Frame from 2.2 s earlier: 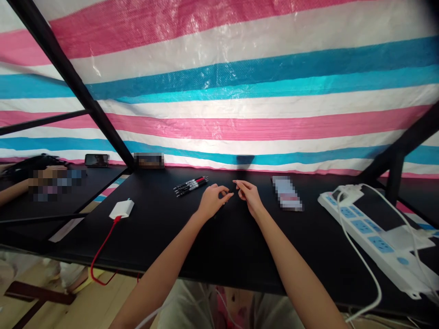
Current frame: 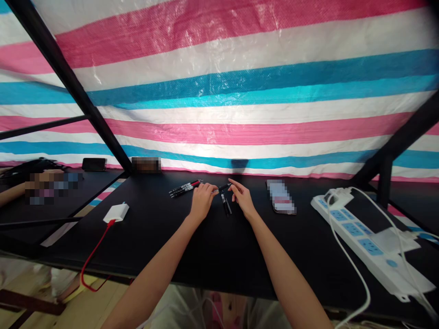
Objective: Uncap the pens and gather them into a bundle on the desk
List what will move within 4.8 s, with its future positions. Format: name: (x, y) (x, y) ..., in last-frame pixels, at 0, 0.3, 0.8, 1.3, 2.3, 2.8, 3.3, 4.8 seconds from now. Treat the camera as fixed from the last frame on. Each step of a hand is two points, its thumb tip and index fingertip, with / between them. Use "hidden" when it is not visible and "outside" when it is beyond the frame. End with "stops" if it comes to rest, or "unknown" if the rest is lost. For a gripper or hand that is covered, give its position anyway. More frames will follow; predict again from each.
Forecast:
black pen: (217, 189) (218, 191) (202, 185) (211, 204) (221, 202) stops
black pen: hidden hidden hidden hidden hidden hidden (187, 191) (206, 188)
thin pen refill with tip: hidden hidden (247, 192) (234, 202) (229, 204) stops
left hand: (218, 192)/(218, 191) (221, 194)/(221, 190) (204, 184)/(203, 183) (214, 198)/(209, 205) (221, 197)/(216, 201) (220, 195)/(217, 199) (221, 195)/(218, 197) (211, 189)/(210, 188)
right hand: (233, 186)/(230, 180) (235, 186)/(231, 182) (261, 180)/(256, 185) (232, 192)/(234, 188) (228, 200)/(227, 192) (228, 200)/(225, 193) (228, 200)/(225, 193) (251, 181)/(246, 182)

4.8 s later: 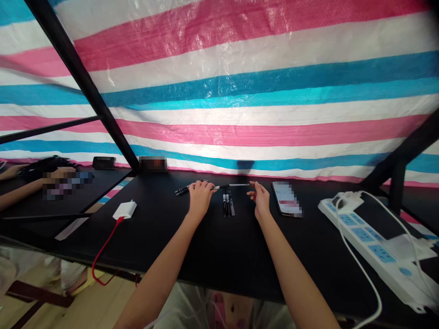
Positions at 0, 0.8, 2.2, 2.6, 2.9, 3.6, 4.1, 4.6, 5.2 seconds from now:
black pen: (211, 188) (218, 202) (222, 201) stops
red pen: (194, 188) (194, 188) (194, 188) (195, 188) (209, 188) (212, 189) (217, 200) stops
thin pen refill with tip: (241, 185) (235, 202) stops
thin red pen refill: hidden hidden hidden hidden hidden (251, 184) (241, 200) (237, 204) (237, 205)
left hand: (216, 189)/(215, 188) (222, 196)/(216, 201) (195, 189)/(193, 188) (196, 189)/(194, 187) (210, 189)/(208, 191) (213, 189)/(212, 190) (219, 195)/(213, 201) (220, 196)/(215, 200) (217, 194)/(213, 197)
right hand: (256, 182)/(251, 183) (236, 196)/(236, 190) (237, 198)/(234, 194) (239, 197)/(236, 192) (238, 195)/(237, 188) (266, 181)/(257, 183) (240, 194)/(241, 188) (237, 199)/(235, 192) (240, 197)/(235, 192)

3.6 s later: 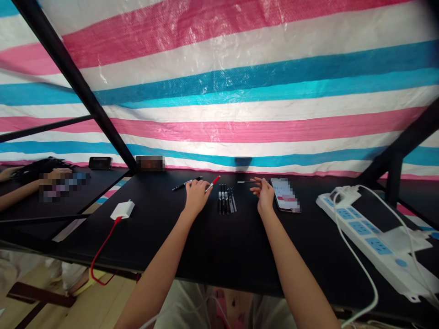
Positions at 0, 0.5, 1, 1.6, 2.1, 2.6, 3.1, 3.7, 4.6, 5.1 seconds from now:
red pen: (209, 186) (215, 197) stops
black pen: (187, 184) (187, 184) (187, 184) (187, 184) (188, 185) (225, 185) (224, 188) (199, 185) (211, 200) (213, 199)
thin red pen refill: (249, 181) (239, 197) (235, 201) stops
thin pen refill with tip: hidden hidden hidden hidden hidden hidden hidden (248, 195) (237, 200) (237, 200)
left hand: (211, 187)/(210, 188) (217, 193)/(211, 198) (218, 194)/(213, 198) (215, 192)/(211, 195) (192, 186)/(191, 183) (222, 190)/(224, 183) (224, 192)/(225, 187) (204, 184)/(200, 189) (214, 195)/(210, 198) (215, 195)/(210, 199)
right hand: (264, 178)/(254, 179) (238, 191)/(239, 186) (235, 196)/(232, 190) (238, 194)/(233, 189) (237, 194)/(234, 189) (237, 183)/(231, 181) (241, 182)/(234, 178) (255, 178)/(248, 183) (236, 195)/(233, 189) (236, 195)/(233, 188)

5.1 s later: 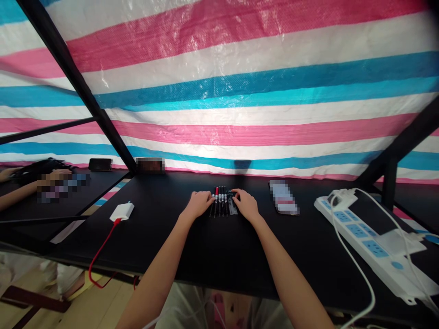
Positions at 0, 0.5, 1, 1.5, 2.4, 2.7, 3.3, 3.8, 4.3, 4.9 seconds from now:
black pen: (213, 201) (212, 202) (212, 202) (212, 201) (207, 196) (212, 188) (219, 190) stops
thin pen refill with tip: (236, 202) (236, 202) (237, 204) (237, 201) (242, 196) (245, 194) (244, 182) (248, 184) stops
left hand: (214, 198)/(210, 201) (214, 196)/(208, 202) (211, 193)/(206, 198) (213, 197)/(207, 201) (208, 199)/(205, 200) (213, 191)/(210, 192) (218, 193)/(217, 192) stops
right hand: (235, 198)/(233, 191) (237, 197)/(235, 188) (243, 196)/(242, 191) (236, 198)/(238, 198) (245, 197)/(246, 197) (247, 197)/(248, 198) (251, 181)/(248, 181) (249, 183)/(248, 183) stops

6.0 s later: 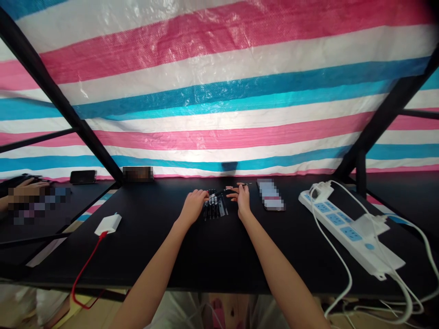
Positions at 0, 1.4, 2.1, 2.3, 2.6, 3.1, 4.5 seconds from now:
red pen: (206, 206) (206, 206) (204, 196) (205, 194) (210, 196) stops
black pen: (211, 196) (177, 199) stops
thin red pen refill: (226, 206) (226, 206) (225, 200) (223, 199) (232, 190) (235, 190) (227, 187)
left hand: (209, 199)/(208, 199) (202, 195)/(197, 196) (204, 198)/(201, 200) (205, 196)/(202, 198) (208, 198)/(207, 198) stops
right hand: (240, 184)/(238, 185) (231, 203)/(233, 200) (225, 198)/(226, 203) (224, 198)/(224, 203) (232, 188)/(229, 191) (235, 188)/(232, 189) (222, 191)/(221, 188)

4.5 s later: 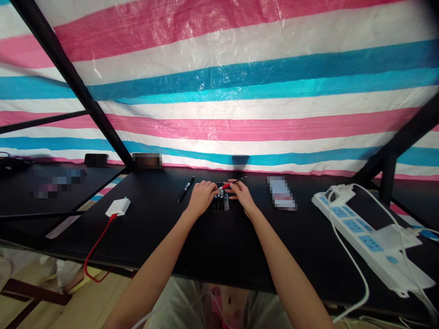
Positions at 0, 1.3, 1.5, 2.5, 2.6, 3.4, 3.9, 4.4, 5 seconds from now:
black pen: (215, 200) (215, 200) (210, 195) (215, 191) (215, 190) (220, 189) (218, 190) (209, 183) (188, 186)
red pen: (221, 187) (189, 189) (189, 189) (189, 189) (189, 189) (189, 189) (189, 189) (189, 189) hidden
thin pen refill with tip: hidden hidden hidden (230, 196) (232, 194) (244, 180) (245, 181) hidden hidden
left hand: (218, 191)/(216, 191) (217, 194)/(212, 195) (211, 194)/(207, 194) (215, 192)/(212, 194) (216, 191)/(212, 192) (219, 190)/(218, 191) (219, 191)/(218, 192) (208, 185)/(207, 186) (190, 186)/(187, 186)
right hand: (231, 184)/(230, 181) (232, 197)/(234, 195) (229, 195)/(234, 195) (234, 199)/(234, 197) (236, 199)/(236, 198) (249, 179)/(245, 179) (245, 181)/(241, 181) (228, 194)/(228, 193) (231, 197)/(233, 193)

